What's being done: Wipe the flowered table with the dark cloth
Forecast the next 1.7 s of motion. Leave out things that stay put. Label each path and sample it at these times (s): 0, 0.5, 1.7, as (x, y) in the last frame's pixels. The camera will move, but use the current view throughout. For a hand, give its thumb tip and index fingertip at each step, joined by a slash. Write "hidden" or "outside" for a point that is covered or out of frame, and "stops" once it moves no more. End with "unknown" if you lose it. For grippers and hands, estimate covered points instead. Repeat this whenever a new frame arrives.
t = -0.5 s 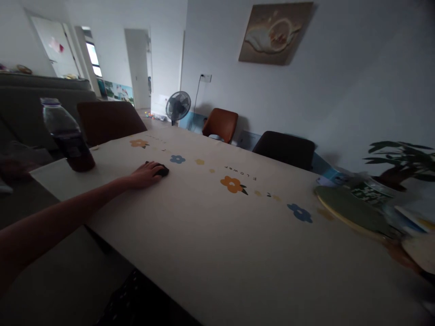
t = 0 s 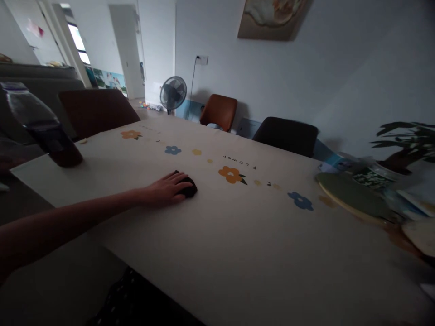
dark cloth: (186, 186) (213, 165) (284, 229)
left hand: (183, 195)/(191, 185) (215, 169)/(216, 163) (290, 246)/(292, 232)

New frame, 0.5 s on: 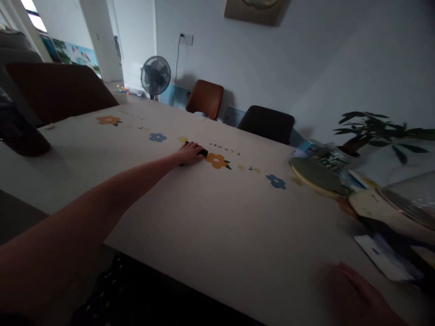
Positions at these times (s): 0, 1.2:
dark cloth: (200, 152) (262, 206)
left hand: (202, 156)/(203, 150) (266, 219)/(269, 207)
right hand: (335, 275)/(333, 272) (353, 283)/(339, 274)

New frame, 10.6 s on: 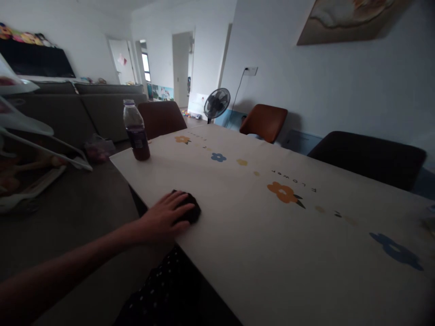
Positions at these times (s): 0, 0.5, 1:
dark cloth: (188, 208) (289, 294) (238, 252)
left hand: (188, 221)/(194, 205) outside/(310, 285) (162, 181)/(160, 195)

